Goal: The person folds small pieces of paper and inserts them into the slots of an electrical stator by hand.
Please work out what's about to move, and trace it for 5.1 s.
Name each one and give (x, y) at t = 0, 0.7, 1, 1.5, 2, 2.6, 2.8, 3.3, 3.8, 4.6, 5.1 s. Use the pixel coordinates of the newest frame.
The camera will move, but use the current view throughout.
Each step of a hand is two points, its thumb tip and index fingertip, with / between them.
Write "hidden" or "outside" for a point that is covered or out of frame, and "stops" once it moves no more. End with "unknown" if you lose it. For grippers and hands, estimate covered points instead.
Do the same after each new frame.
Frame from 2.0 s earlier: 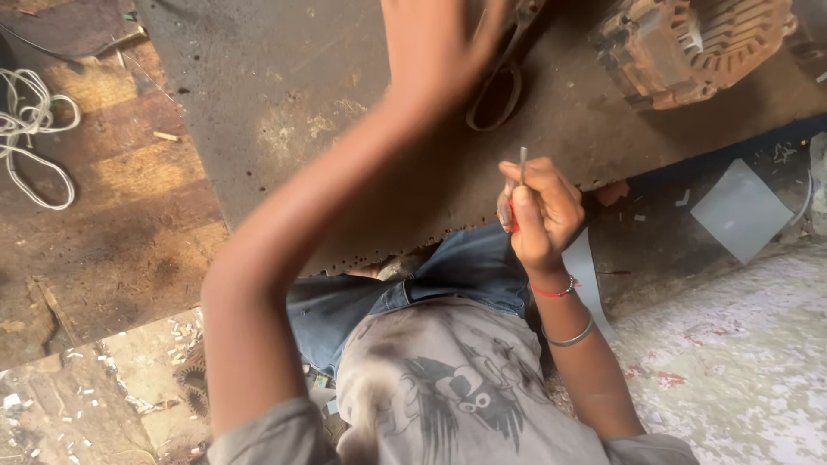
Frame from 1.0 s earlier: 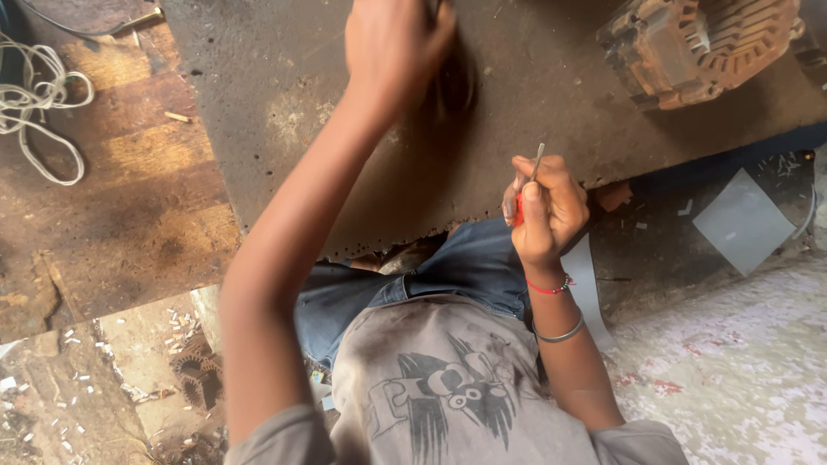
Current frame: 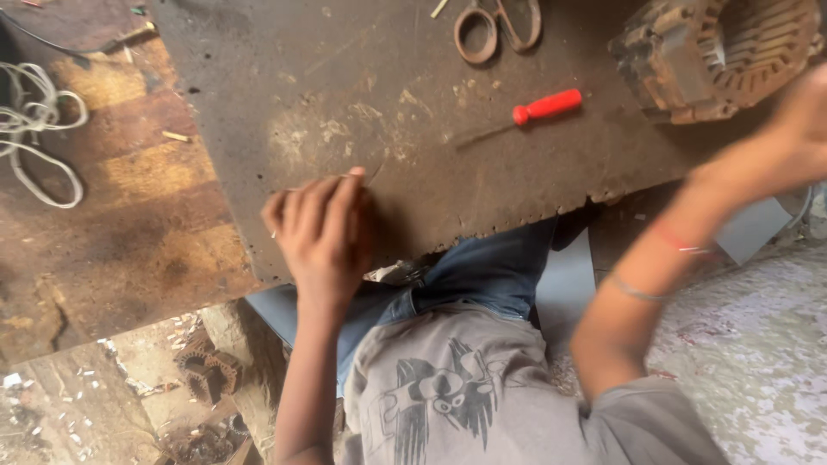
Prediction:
red-handled screwdriver: (527, 114) (348, 201) (332, 206) (329, 194) (320, 119) (327, 115) (324, 118) (323, 116) (317, 115) (305, 122) (305, 122)
rusty slotted stator: (749, 41) (735, 58) (548, 99) (479, 113) (473, 103) (473, 103) (473, 103) (473, 103) (473, 103) (506, 93) (551, 97)
rusty slotted stator: (675, 67) (657, 83) (480, 135) (424, 143) hidden hidden hidden hidden hidden hidden (445, 172)
dark slotted stator: (633, 67) (618, 79) (461, 121) (407, 113) hidden hidden hidden hidden hidden hidden (434, 154)
pile of white paper pieces: hidden hidden (534, 113) (477, 120) (470, 109) (470, 109) (470, 109) (470, 109) (470, 109) (496, 94) (515, 95)
small white paper piece: hidden hidden hidden (596, 106) (596, 106) (551, 173) (537, 193) (543, 216) (474, 136) hidden hidden
left hand: (356, 186)/(355, 161) (317, 232)/(310, 224) (297, 233)/(290, 232) (292, 229)/(290, 229) (280, 150)/(277, 148) (301, 145)/(287, 127) (306, 144)/(294, 128) (308, 156)/(296, 139) (312, 150)/(286, 128) (447, 169)/(418, 115) (342, 145)/(281, 109)
right hand: (811, 64)/(792, 56) outside (632, 73)/(583, 53) (570, 114)/(530, 86) (691, 44)/(705, 32) (532, 219)/(546, 168) (546, 203)/(541, 200) (547, 219)/(546, 218) (501, 138)/(488, 131) (574, 81)/(550, 40) (550, 158)/(566, 118)

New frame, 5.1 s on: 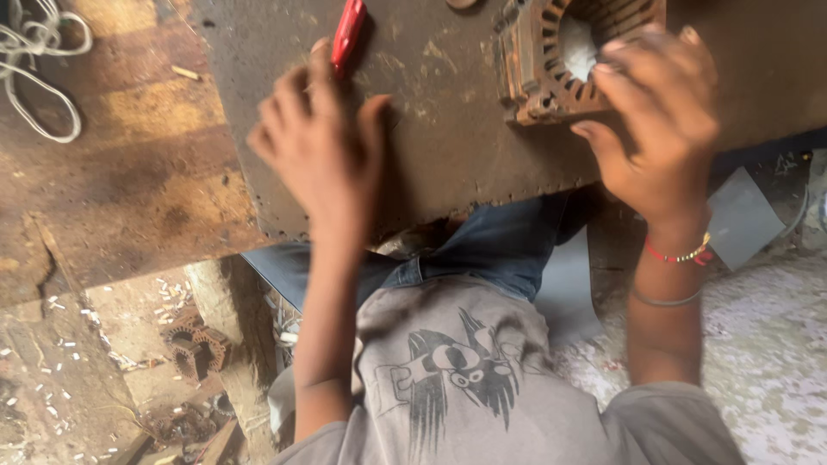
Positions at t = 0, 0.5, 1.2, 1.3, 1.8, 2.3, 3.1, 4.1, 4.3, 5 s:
red-handled screwdriver: (344, 52) (249, 171) (255, 177) (276, 171) (360, 153) (362, 150) (362, 149) (647, 62) (637, 32) (640, 36)
rusty slotted stator: (597, 46) (563, 49) (270, 67) (275, 56) (275, 56) (275, 56) hidden hidden hidden hidden
rusty slotted stator: (527, 71) (527, 71) (527, 71) (527, 71) (536, 69) (526, 35) (237, 45) (302, 48) (299, 49) (297, 74)
folded white paper pieces: hidden hidden hidden hidden hidden hidden (539, 11) (539, 11) (539, 11) (606, 11)
left hand: (374, 89)/(316, 42) (246, 201)/(248, 198) (240, 192)/(244, 189) (260, 182)/(255, 182) (345, 160)/(329, 153) (345, 156)/(329, 147) (345, 162)/(331, 148) (319, 81)/(300, 43) (324, 70)/(308, 28) (570, 64)/(570, 18)
right hand: (588, 114)/(610, 69) (569, 102)/(566, 75) (316, 96)/(292, 64) (381, 115)/(372, 92) (543, 123)/(541, 96) (540, 38)/(518, 25) (282, 69)/(256, 45) (646, 48)/(662, 32) (570, 71)/(589, 36) outside/(631, 19)

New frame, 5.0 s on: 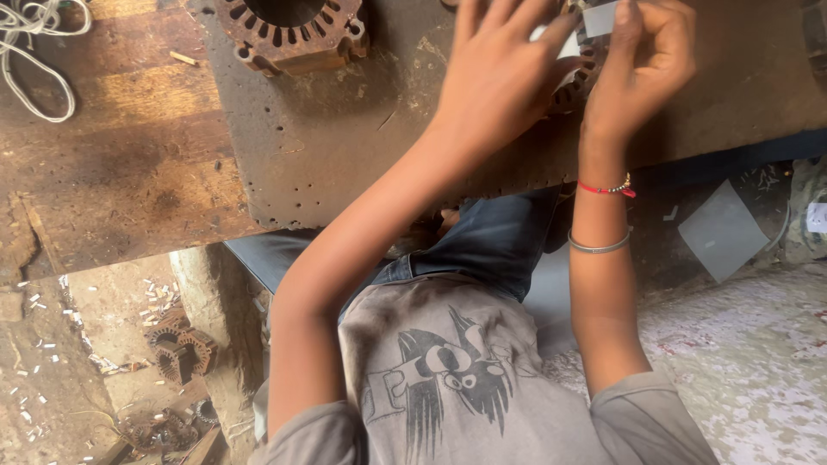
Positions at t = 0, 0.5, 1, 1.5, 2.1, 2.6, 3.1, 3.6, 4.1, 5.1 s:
folded white paper pieces: (600, 19) (642, 28) (454, 146) (441, 157) (437, 164) (444, 170) (440, 176) (441, 180) (442, 196) (475, 130)
left hand: (565, 64)/(566, 19) (563, 44)/outside (426, 155)/(418, 136) (419, 166)/(408, 159) (418, 177)/(413, 157) (421, 185)/(416, 164) (411, 186)/(409, 166) (412, 190)/(410, 172) (418, 205)/(418, 188) (335, 96)/(343, 90)
right hand: (628, 3)/(624, 26) (669, 23)/(664, 30) (474, 140)/(474, 128) (434, 165)/(448, 133) (432, 175)/(438, 142) (440, 181)/(444, 160) (435, 187)/(432, 164) (440, 182)/(439, 164) (443, 192)/(445, 192) (473, 130)/(472, 121)

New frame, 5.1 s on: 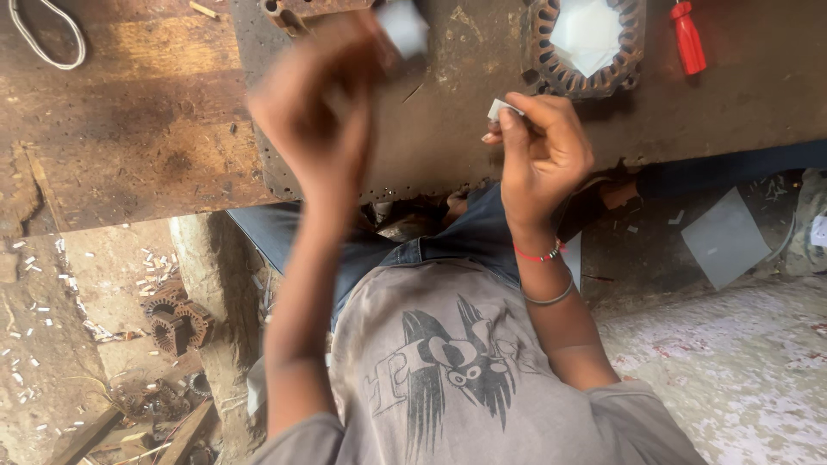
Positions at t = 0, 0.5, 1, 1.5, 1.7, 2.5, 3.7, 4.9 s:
folded white paper pieces: (501, 111) (515, 116) (508, 121) (464, 157) (455, 173) (450, 180) (450, 188) (502, 116)
small white paper piece: (403, 28) outside hidden hidden hidden hidden hidden hidden
right hand: (505, 108)/(506, 98) (525, 117)/(529, 107) (519, 124)/(524, 116) (467, 159)/(476, 138) (470, 168)/(465, 154) (454, 174)/(453, 162) (465, 182)/(458, 180) (509, 119)/(510, 98)

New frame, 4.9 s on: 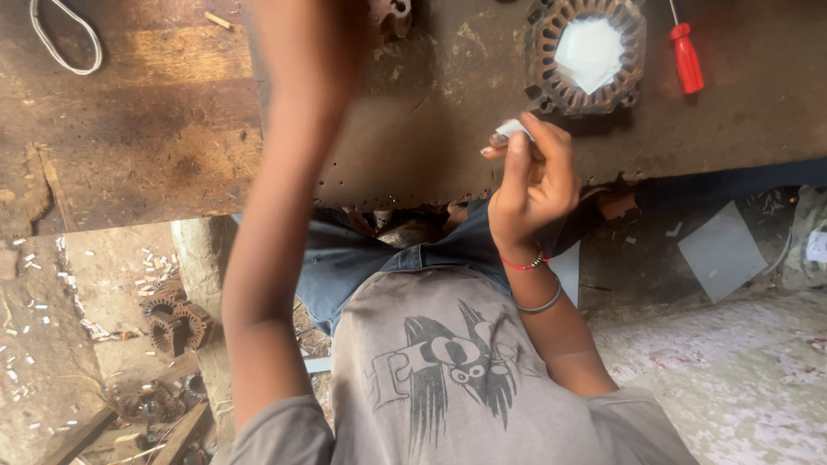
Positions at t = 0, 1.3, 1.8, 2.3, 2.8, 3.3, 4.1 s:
folded white paper pieces: (512, 129) (489, 156) (490, 156) (493, 152) (503, 137) (480, 161) (457, 188)
right hand: (518, 132)/(520, 112) (503, 156)/(504, 148) (504, 158)/(507, 148) (507, 155)/(511, 145) (516, 144)/(514, 133) (478, 165)/(491, 142) (470, 182)/(471, 175)

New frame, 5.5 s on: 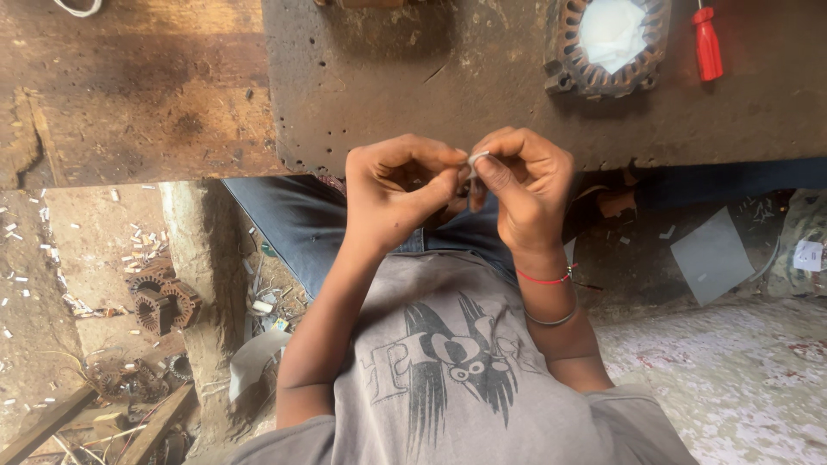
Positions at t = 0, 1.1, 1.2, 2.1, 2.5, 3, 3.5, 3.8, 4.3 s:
folded white paper pieces: (476, 161) (557, 129) (555, 128) (535, 119) (507, 137) (495, 165) (486, 169) (487, 168) (490, 185)
small white paper piece: hidden hidden hidden (512, 33) (510, 52) stops
right hand: (481, 161)/(482, 155) (566, 136)/(575, 127) (564, 135)/(573, 126) (548, 129)/(554, 119) (512, 146)/(519, 140) (506, 166)/(513, 155) (497, 167)/(504, 154) (494, 168)/(500, 151) (498, 176)/(502, 175)

